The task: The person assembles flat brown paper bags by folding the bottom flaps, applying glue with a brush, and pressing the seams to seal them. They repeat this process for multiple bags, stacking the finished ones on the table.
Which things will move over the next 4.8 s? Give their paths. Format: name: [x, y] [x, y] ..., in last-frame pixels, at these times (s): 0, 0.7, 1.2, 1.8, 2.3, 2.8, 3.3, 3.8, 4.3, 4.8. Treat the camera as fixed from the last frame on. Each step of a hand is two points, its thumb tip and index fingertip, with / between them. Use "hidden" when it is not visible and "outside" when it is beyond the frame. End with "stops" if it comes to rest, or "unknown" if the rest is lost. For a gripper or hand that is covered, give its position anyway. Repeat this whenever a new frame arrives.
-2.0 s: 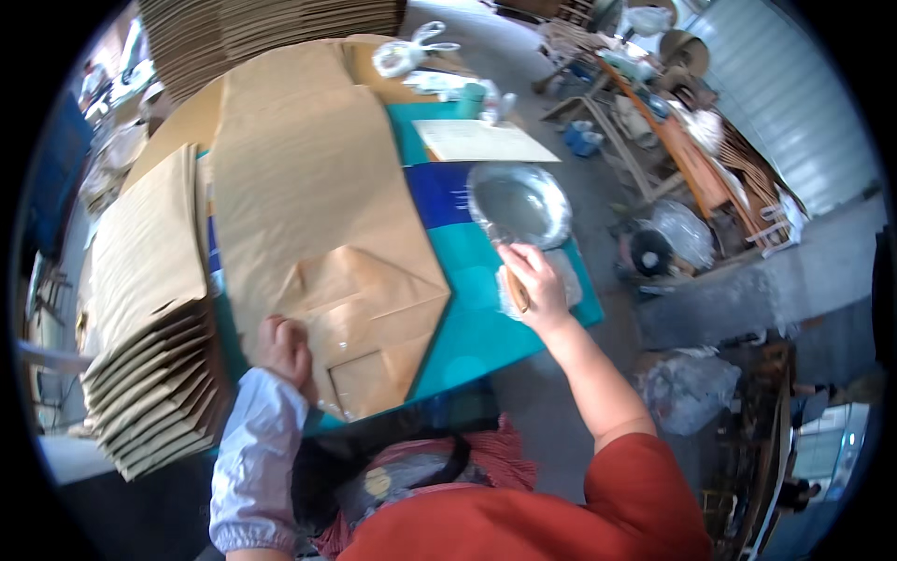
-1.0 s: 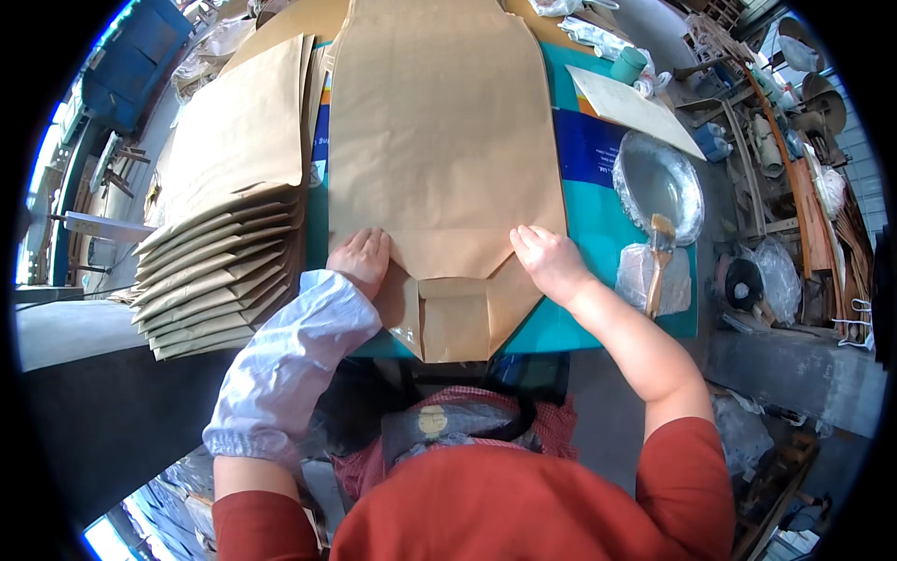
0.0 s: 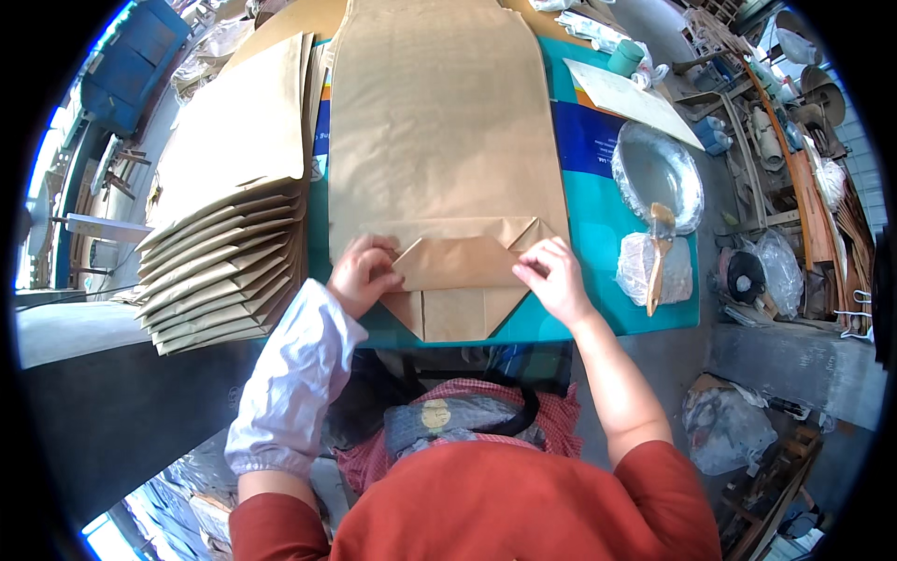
brown paper bag: [443, 154] [441, 154] [451, 152] [276, 90] [156, 180] [161, 216] [157, 267] [174, 256] [189, 237] [185, 230]
stack of sealed brown paper bags: [228, 205] [228, 205] [228, 205] [228, 205] [256, 205] [243, 227] [244, 221] [248, 233] [249, 227] [236, 223]
left hand: [396, 279]/[386, 271] [411, 227]/[384, 233] [435, 286]/[416, 221] [296, 161]/[301, 164] [207, 239]/[216, 217] [229, 331]/[206, 315] [199, 289]/[170, 267] [209, 295]/[197, 277] [211, 297]/[197, 280] [200, 300]/[192, 289]
right hand: [516, 267]/[526, 266] [495, 230]/[516, 240] [467, 283]/[486, 226] [477, 274]/[473, 256] [228, 246]/[211, 200] [244, 263]/[248, 259] [257, 331]/[255, 310] [261, 321]/[242, 288] [248, 284]/[253, 238] [278, 265]/[325, 217]

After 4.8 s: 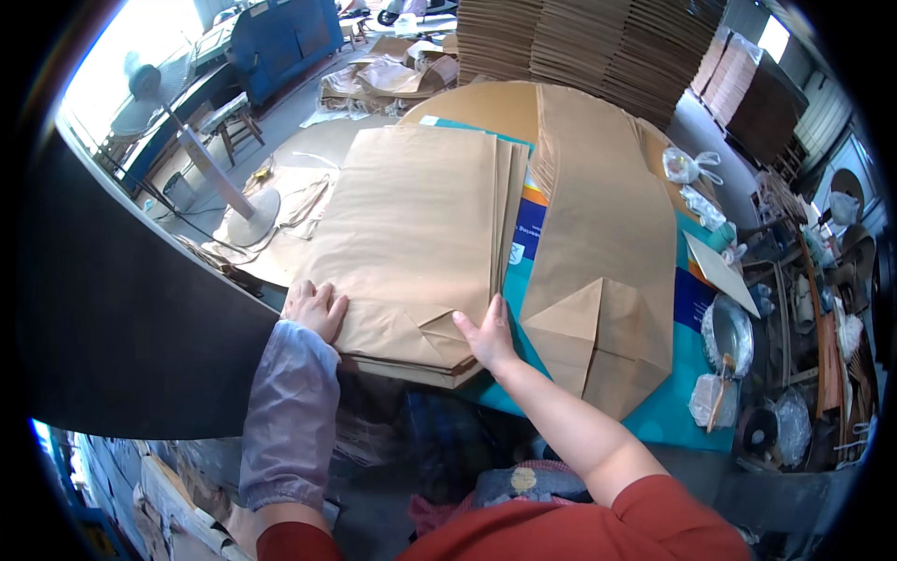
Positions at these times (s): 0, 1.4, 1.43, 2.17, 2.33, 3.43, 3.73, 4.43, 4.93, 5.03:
brown paper bag: [409, 238] [420, 221] stops
stack of unglued brown paper bags: [600, 224] [600, 224] [600, 224] [600, 224] [600, 224] [600, 224] [600, 224] [602, 248] [604, 246] [610, 249]
left hand: [346, 304]/[334, 289] [470, 497]/[472, 487] [468, 498]/[470, 488] [467, 516]/[464, 506] [464, 525]/[466, 516] [477, 523]/[473, 512] [479, 507]/[479, 499] [517, 316]/[486, 306] [526, 317]/[519, 316] [532, 320]/[533, 321]
right hand: [454, 315]/[501, 295] [600, 491]/[608, 477] [600, 494]/[607, 479] [598, 511]/[599, 512] [591, 537]/[588, 534] [600, 545]/[598, 545] [600, 523]/[600, 525] [640, 364]/[663, 366] [631, 358]/[623, 355] [626, 359]/[618, 358]

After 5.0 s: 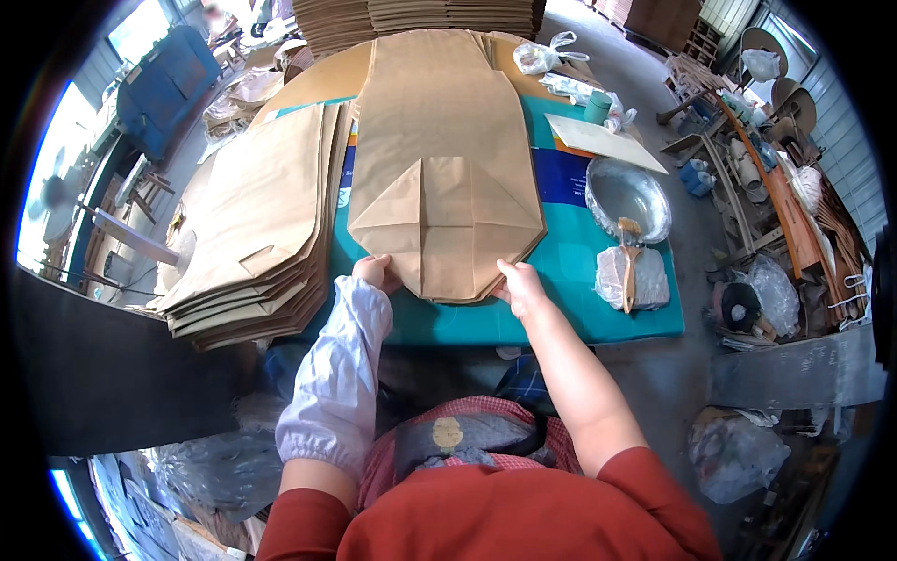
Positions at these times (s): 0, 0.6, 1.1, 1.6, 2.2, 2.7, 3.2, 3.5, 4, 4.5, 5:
brown paper bag: [443, 163] [447, 195] [450, 197] [450, 198] [450, 190] [456, 190] [444, 196] [446, 197] [440, 200] [448, 198] [453, 192]
left hand: [384, 252]/[388, 252] [384, 276]/[378, 264] [381, 274]/[383, 267] [425, 311]/[393, 257] [433, 247]/[415, 220] [404, 240]/[414, 241] [439, 226]/[430, 219] [441, 246]/[441, 243] [410, 311]/[420, 292] [399, 314]/[413, 292] [417, 329]/[409, 286]
right hand: [498, 257]/[493, 259] [538, 279]/[544, 259] [522, 258]/[516, 256] [486, 311]/[507, 252] [503, 249]/[502, 234] [426, 249]/[434, 252] [459, 240]/[461, 236] [485, 305]/[490, 301] [525, 287]/[509, 258] [507, 308]/[507, 306] [621, 273]/[616, 260]

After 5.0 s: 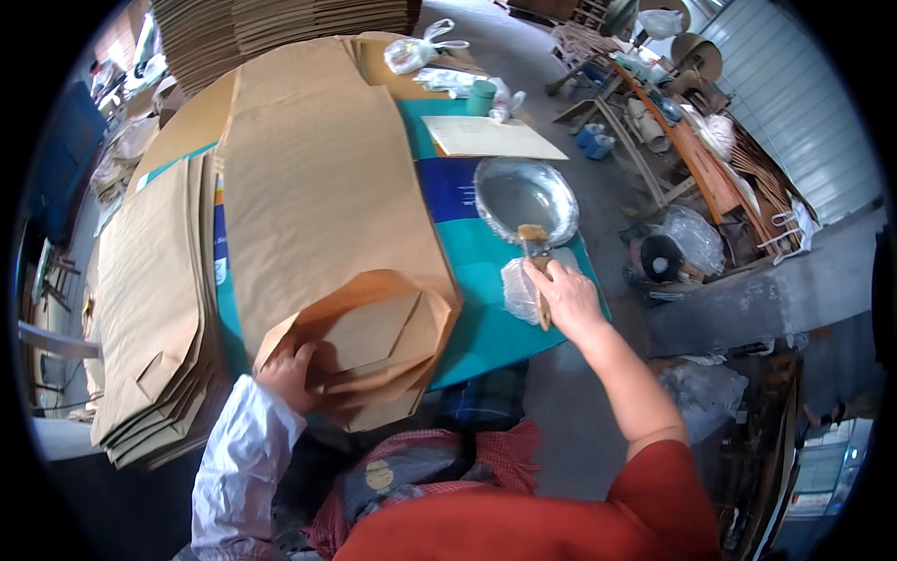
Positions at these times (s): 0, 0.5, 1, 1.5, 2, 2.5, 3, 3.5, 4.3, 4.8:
wooden-handled glue brush: [538, 271] [550, 214] [569, 212] [339, 322] [421, 339] [349, 352] [387, 335] [431, 333] [382, 275] [367, 287]
brown paper bag: [329, 238] [339, 230] [329, 225] [318, 258] [316, 262] [323, 259] [320, 258] [329, 259] stops
left hand: [330, 396]/[309, 351] [311, 416]/[295, 361] [329, 422]/[291, 319] [335, 403]/[299, 314] [334, 397]/[305, 323] [326, 398]/[303, 379] [312, 351]/[307, 350] [316, 343]/[307, 335] [285, 344]/[264, 314] [318, 364]/[302, 325]
right hand: [532, 291]/[523, 277] [540, 208]/[546, 212] [573, 204]/[570, 202] [324, 324]/[325, 330] [410, 330]/[412, 333] [355, 360]/[339, 349] [376, 331]/[379, 338] [419, 328]/[423, 330] [413, 270]/[381, 267] [383, 273]/[367, 273]

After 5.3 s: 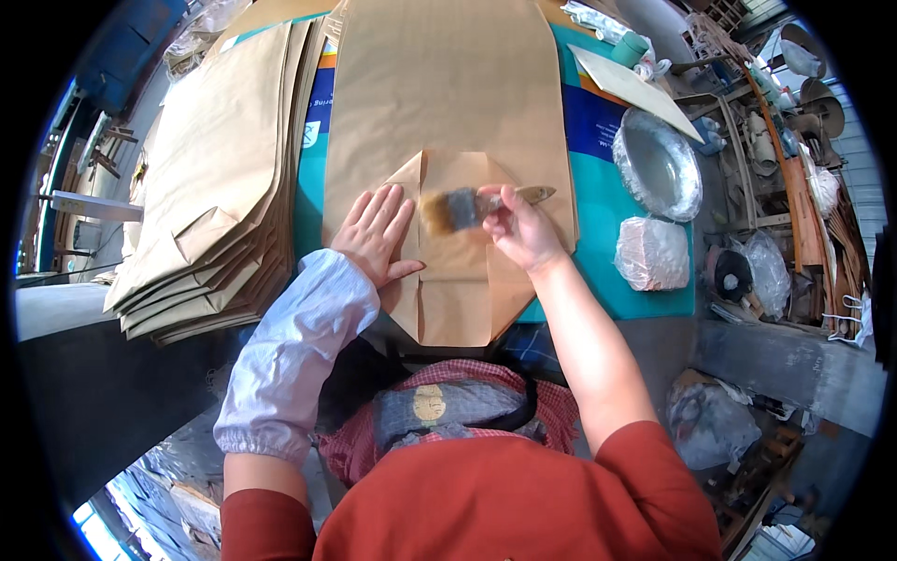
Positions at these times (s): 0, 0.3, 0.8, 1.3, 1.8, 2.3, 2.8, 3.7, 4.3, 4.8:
wooden-handled glue brush: [484, 205] [507, 311] [497, 364] [432, 334] [471, 381] [490, 373] [518, 154] [675, 241] [661, 246] [661, 246]
brown paper bag: [448, 147] [446, 147] [443, 147] [445, 141] [446, 151] [450, 145] [444, 144] [457, 126] [448, 140] [453, 148]
left hand: [417, 266]/[405, 201] [412, 267]/[406, 213] [412, 259]/[407, 206] [404, 231]/[413, 208] [405, 229]/[409, 208] [399, 234]/[407, 211] [400, 240]/[408, 214] [395, 242]/[395, 225] [373, 219]/[380, 206] [377, 282]/[401, 251]
right hand: [507, 195]/[480, 199] [512, 307]/[502, 299] [496, 372]/[487, 360] [435, 342]/[420, 329] [474, 395]/[466, 383] [490, 372]/[487, 363] [505, 152]/[506, 153] [668, 250]/[669, 228] [522, 221]/[521, 214] [531, 276]/[501, 251]

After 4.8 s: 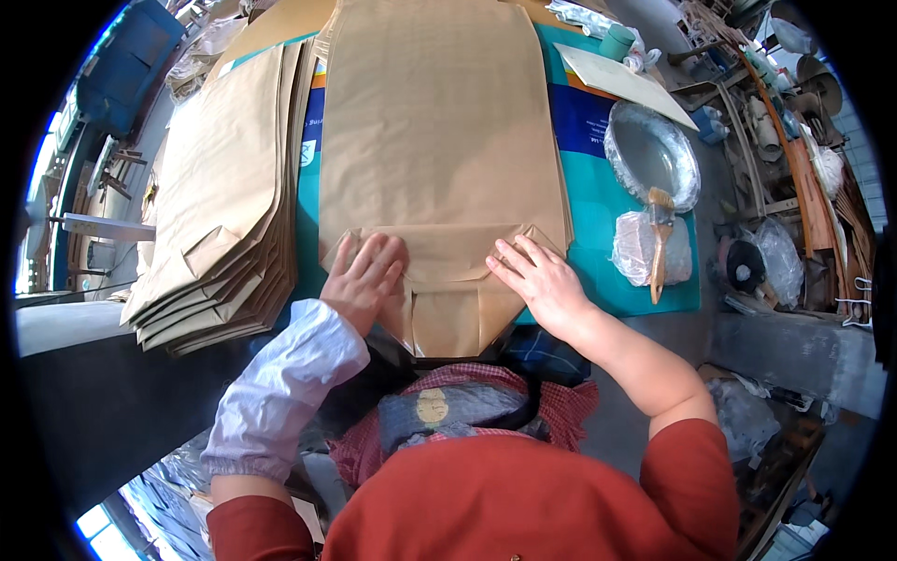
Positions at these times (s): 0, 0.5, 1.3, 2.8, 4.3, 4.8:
brown paper bag: [442, 157] [440, 157] [439, 153] [197, 191] [220, 164] [220, 164]
brown paper bag: hidden hidden hidden [425, 151] [435, 148] [442, 146]
left hand: [378, 291]/[399, 260] [374, 321]/[391, 299] [411, 225]/[378, 235] [178, 295]/[184, 265] [416, 282]/[382, 219] [420, 215]/[392, 178]
right hand: [527, 277]/[495, 254] [511, 314]/[509, 297] [489, 230]/[511, 239] [481, 261]/[475, 249] [458, 285]/[471, 215] [506, 209]/[503, 190]

